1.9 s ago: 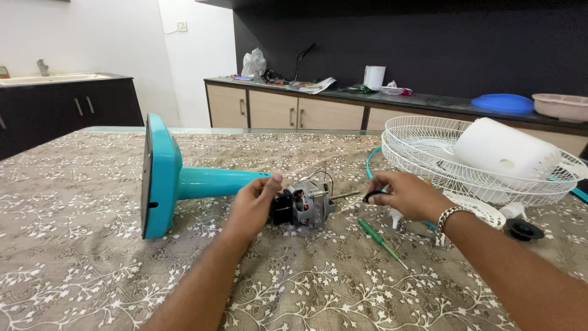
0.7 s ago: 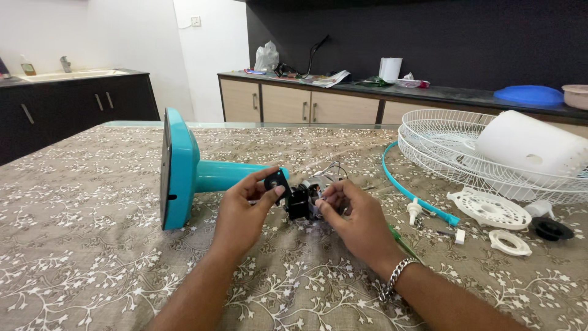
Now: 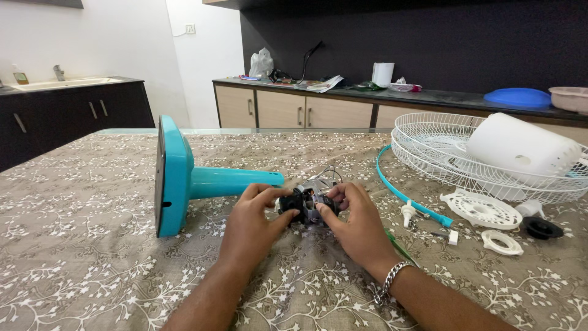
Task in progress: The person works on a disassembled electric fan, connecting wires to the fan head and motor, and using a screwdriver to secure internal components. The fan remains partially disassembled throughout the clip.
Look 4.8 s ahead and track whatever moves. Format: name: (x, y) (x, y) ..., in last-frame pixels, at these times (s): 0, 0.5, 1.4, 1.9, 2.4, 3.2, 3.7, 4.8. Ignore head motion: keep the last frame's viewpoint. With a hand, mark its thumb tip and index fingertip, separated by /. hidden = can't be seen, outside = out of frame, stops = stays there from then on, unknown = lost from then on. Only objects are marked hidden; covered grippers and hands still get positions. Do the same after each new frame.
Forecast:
black plastic gearbox cover: (291, 204) (292, 205) (294, 208) (296, 213) (381, 157) (358, 193) stops
white plastic gear shaft: (408, 212) (408, 212) (408, 212) (408, 212) (408, 212) (405, 201) (356, 195) (346, 198)
left hand: (295, 214)/(286, 191) (297, 214)/(294, 191) (295, 230)/(288, 195) (295, 235)/(298, 191) (312, 229)/(281, 169) (336, 191)/(330, 202) (344, 210)/(344, 195) (341, 212)/(341, 202)
right hand: (320, 207)/(332, 198) (331, 194)/(344, 190) (307, 236)/(310, 215) (298, 234)/(308, 207) (378, 160)/(379, 176) (393, 204)/(405, 202) (370, 186)/(362, 189) (361, 195)/(357, 180)

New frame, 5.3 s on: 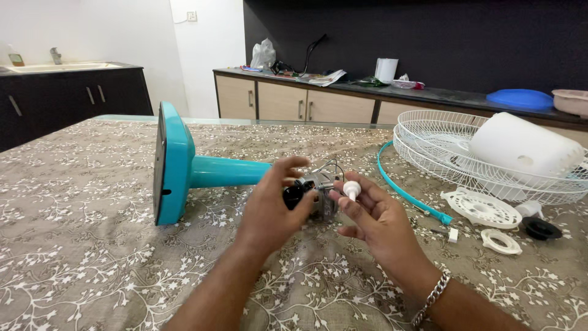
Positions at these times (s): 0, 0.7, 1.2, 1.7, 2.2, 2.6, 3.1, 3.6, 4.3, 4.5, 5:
black plastic gearbox cover: (363, 187) (363, 187) (363, 187) (363, 187) (363, 187) (363, 187) (363, 187) (363, 187) (361, 188) (374, 185) (339, 165)
white plastic gear shaft: (352, 190) (315, 196) (309, 197) (307, 202) (302, 200) (298, 197) stops
left hand: (312, 198)/(300, 166) (301, 215)/(291, 190) (294, 214)/(290, 190) (292, 209)/(291, 191) (293, 210)/(291, 192) (291, 207)/(291, 187) (294, 208)/(287, 187) (301, 204)/(293, 186) (303, 204)/(288, 188) (296, 193)/(289, 178) (290, 184)/(282, 163)
right hand: (347, 203)/(346, 178) (324, 206)/(319, 190) (321, 211)/(323, 206) (316, 215)/(320, 215) (307, 213)/(312, 210) (308, 206)/(299, 200) (303, 203)/(315, 203) (361, 185)/(374, 193) (354, 198)/(363, 187) (366, 196)/(372, 182) (350, 153)/(336, 167)

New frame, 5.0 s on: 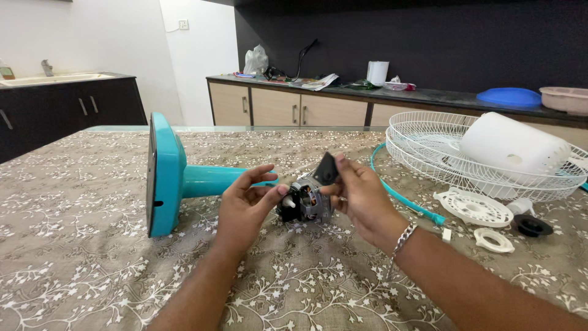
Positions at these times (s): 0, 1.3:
black plastic gearbox cover: (325, 170) (296, 210)
left hand: (282, 190)/(273, 169) (293, 223)/(292, 203)
right hand: (340, 156)/(327, 171) (306, 219)/(311, 210)

